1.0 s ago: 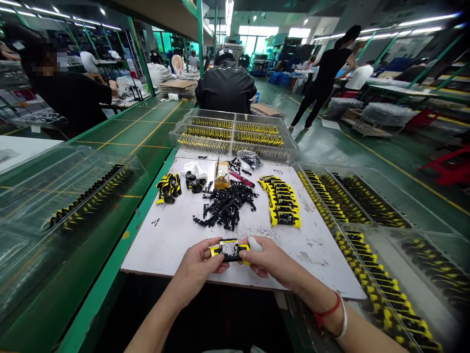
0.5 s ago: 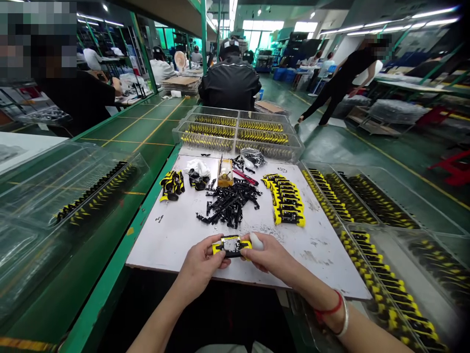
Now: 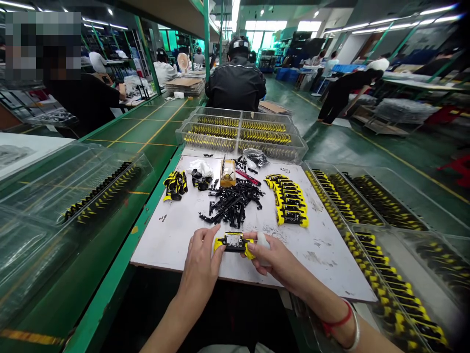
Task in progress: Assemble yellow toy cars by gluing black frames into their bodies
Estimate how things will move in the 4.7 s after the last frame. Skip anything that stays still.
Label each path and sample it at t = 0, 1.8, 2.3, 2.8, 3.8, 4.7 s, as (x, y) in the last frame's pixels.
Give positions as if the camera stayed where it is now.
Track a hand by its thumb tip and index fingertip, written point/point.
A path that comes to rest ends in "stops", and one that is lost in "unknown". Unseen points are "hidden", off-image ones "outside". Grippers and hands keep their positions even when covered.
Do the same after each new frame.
yellow and black toy car body: (234, 243) (235, 259) (226, 239) stops
small white glue bottle: (262, 241) (238, 232) (245, 214) (251, 229) (247, 231) (243, 231)
left hand: (220, 245)/(221, 227) (234, 272)/(231, 244) (229, 250)/(218, 232) stops
right hand: (247, 243)/(242, 238) (236, 241)/(236, 241) (242, 216)/(237, 209) (246, 227)/(245, 224) (242, 229)/(241, 227) (246, 227)/(244, 225)

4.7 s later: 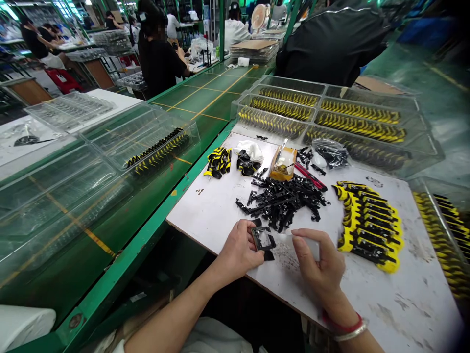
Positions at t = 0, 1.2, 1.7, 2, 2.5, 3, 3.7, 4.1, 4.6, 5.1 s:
small white glue bottle: (291, 241) (295, 250) (296, 252) (299, 250) (336, 213) (303, 163) (326, 236) (319, 234) (339, 246) (330, 253)
thin metal pick tool: (283, 147) (283, 147) (283, 147) (283, 147) (290, 150) (297, 152) (291, 224) (286, 224) (287, 237) (284, 243)
right hand: (296, 238)/(295, 235) (296, 243)/(294, 245) (297, 244)/(296, 245) (303, 242)/(301, 242) (333, 208)/(335, 208) (293, 161)/(293, 164) (294, 221)/(297, 222) (290, 220)/(293, 221) (305, 230)/(309, 231) (294, 238)/(298, 239)

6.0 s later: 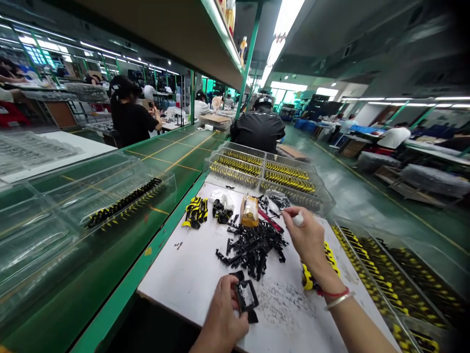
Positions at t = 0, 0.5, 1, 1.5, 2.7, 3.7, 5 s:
yellow and black toy car body: (246, 296) (247, 297) (256, 296) (281, 307) (279, 320) (340, 315) (338, 299)
small white glue bottle: (297, 220) (262, 219) (282, 281) (309, 311) (310, 341) (376, 342) outside
thin metal pick tool: (278, 208) (252, 210) (247, 198) stops
left hand: (242, 317)/(238, 283) (242, 317)/(239, 283) (240, 310)/(254, 275) (258, 308)/(278, 289) (265, 324)/(263, 301) (319, 310)/(316, 288) (337, 324)/(338, 307)
right hand: (284, 212)/(285, 211) (259, 218)/(256, 214) (264, 280)/(258, 278) (291, 308)/(279, 296) (295, 333)/(290, 316) (353, 326)/(346, 311) (400, 336)/(383, 326)

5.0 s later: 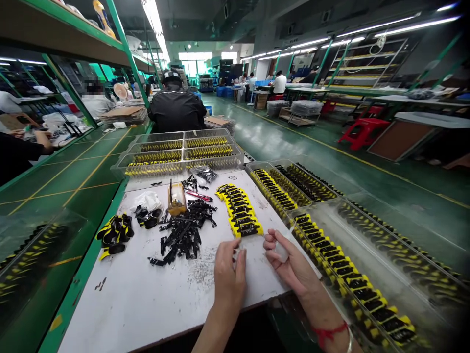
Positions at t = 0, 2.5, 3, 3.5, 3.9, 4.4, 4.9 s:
small white glue bottle: (281, 251) hidden hidden (240, 277) (240, 274) (220, 273) (223, 274)
yellow and black toy car body: hidden hidden hidden (128, 220) (115, 236) (184, 310) (186, 293)
left hand: (243, 252)/(242, 239) (150, 216)/(149, 210) (137, 225)/(134, 228) (127, 223)/(125, 231) (104, 231)/(119, 238) (177, 289)/(183, 303) (179, 304)/(178, 283)

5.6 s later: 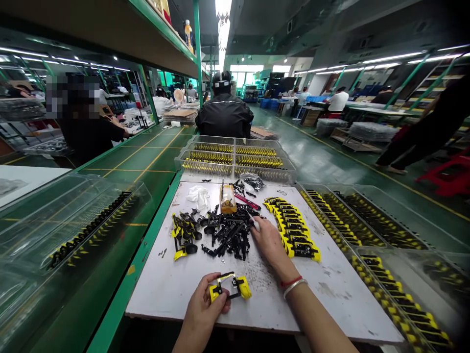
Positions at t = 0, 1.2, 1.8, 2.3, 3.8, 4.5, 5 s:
small white glue bottle: (256, 225) (277, 289) (273, 300) (287, 278) (276, 336) (265, 304) (260, 306)
yellow and black toy car body: (230, 288) (240, 283) (243, 292) (239, 290) (242, 296) (239, 300) (238, 295)
black plastic frame piece: hidden (253, 285) (256, 301) (254, 305) (245, 312) (241, 306) (241, 305)
left hand: (227, 289)/(221, 275) (246, 304)/(247, 286) (248, 306)/(255, 290) (244, 302)/(244, 300) (230, 300)/(233, 286) (233, 289)/(239, 289) (241, 299)/(240, 285)
right hand: (253, 227)/(250, 219) (259, 284)/(255, 272) (261, 324)/(253, 280) (266, 283)/(264, 273) (262, 314)/(253, 312) (255, 303)/(254, 303) (262, 305)/(254, 305)

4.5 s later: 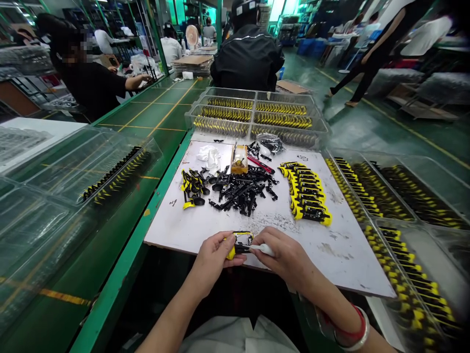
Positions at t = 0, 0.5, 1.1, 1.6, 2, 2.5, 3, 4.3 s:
small white glue bottle: (264, 250) (259, 251) (274, 245) (272, 245) (274, 244) (274, 243) (277, 237) (251, 208)
yellow and black toy car body: (240, 244) (240, 241) (243, 242) (245, 244) (245, 243) (246, 241) (249, 244) (229, 227)
black plastic frame piece: (242, 249) (242, 248) (244, 250) (245, 252) (246, 250) (252, 249) hidden (223, 231)
left hand: (235, 235)/(241, 236) (242, 243)/(242, 234) (243, 246)/(241, 233) (244, 250)/(240, 232) (242, 245)/(231, 226) (245, 253)/(256, 242) (240, 253)/(253, 241) (231, 241)/(223, 221)
right hand: (255, 249)/(254, 249) (261, 251)/(254, 250) (256, 243)/(253, 240) (253, 248)/(255, 244) (255, 246)/(256, 241) (258, 239)/(259, 234) (257, 235)/(260, 241) (239, 210)/(244, 210)

